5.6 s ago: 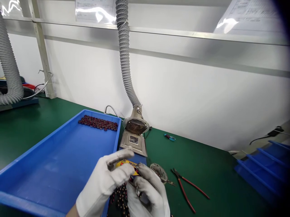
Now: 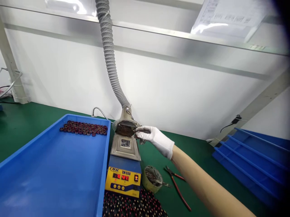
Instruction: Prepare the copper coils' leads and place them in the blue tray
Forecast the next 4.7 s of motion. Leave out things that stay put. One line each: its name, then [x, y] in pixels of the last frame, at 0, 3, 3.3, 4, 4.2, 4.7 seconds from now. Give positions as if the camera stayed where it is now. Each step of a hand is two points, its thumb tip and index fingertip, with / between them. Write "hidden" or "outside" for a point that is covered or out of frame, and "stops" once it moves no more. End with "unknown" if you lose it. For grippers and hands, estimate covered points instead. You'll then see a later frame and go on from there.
black ring coil with copper windings: [136, 134] [133, 206] [152, 210] [140, 205] [139, 213] [133, 207]
right hand: [135, 134]/[134, 132] [133, 204]/[136, 197] outside/[145, 181] [149, 215]/[139, 188] outside/[137, 205] outside/[139, 186]

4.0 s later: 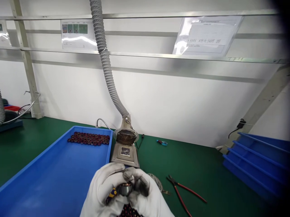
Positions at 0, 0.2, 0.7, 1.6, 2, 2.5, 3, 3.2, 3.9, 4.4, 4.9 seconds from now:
black ring coil with copper windings: [125, 189] [123, 193] [121, 191] [123, 192] [94, 174] [101, 174] [106, 174] [117, 184] [123, 199] [124, 199] [123, 203]
left hand: [123, 196]/[125, 176] [121, 198]/[124, 182] [116, 193]/[121, 188] [121, 208]/[124, 178] [99, 187]/[100, 164] [63, 162]/[57, 151] [110, 185]/[107, 164] [118, 190]/[119, 174] [120, 196]/[128, 186] [120, 198]/[126, 187] [121, 200]/[128, 193]
right hand: [128, 192]/[125, 178] [120, 199]/[122, 187] [120, 199]/[126, 176] [125, 192]/[123, 167] [125, 188]/[112, 178] [48, 209]/[45, 190] [136, 185]/[136, 189] [131, 181]/[131, 188] [134, 195]/[129, 197] [136, 192]/[130, 195] [135, 199]/[130, 205]

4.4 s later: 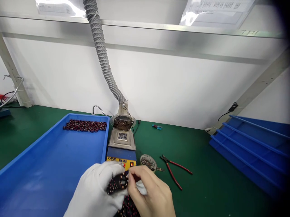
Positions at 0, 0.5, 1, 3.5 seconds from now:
black ring coil with copper windings: [121, 181] [121, 186] [122, 185] [122, 196]
left hand: [118, 181]/[123, 171] [119, 184]/[126, 177] [117, 186]/[125, 175] [127, 199]/[127, 190]
right hand: [134, 174]/[128, 177] [133, 181]/[127, 187] [135, 181]/[129, 187] [129, 180]/[130, 194]

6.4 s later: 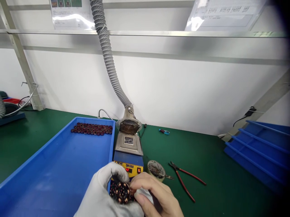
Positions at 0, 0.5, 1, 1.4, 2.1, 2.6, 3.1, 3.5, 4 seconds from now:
black ring coil with copper windings: [122, 192] [124, 191] [128, 191] [130, 190] [131, 186] [131, 190] [126, 186] [127, 187] [129, 190]

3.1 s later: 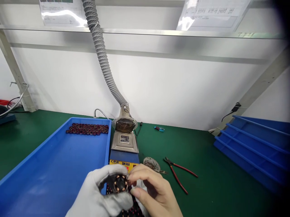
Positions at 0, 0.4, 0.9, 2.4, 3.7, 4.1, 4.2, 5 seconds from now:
black ring coil with copper windings: [120, 184] [121, 184] [123, 187] hidden outside outside outside [148, 168]
left hand: [125, 194]/[128, 174] [124, 193]/[123, 175] [129, 191]/[131, 182] unknown
right hand: [133, 187]/[129, 184] [138, 177]/[137, 185] [135, 187]/[132, 186] [148, 187]/[149, 194] [162, 201]/[151, 209] [149, 178]/outside [166, 182]/outside [146, 162]/[136, 154]

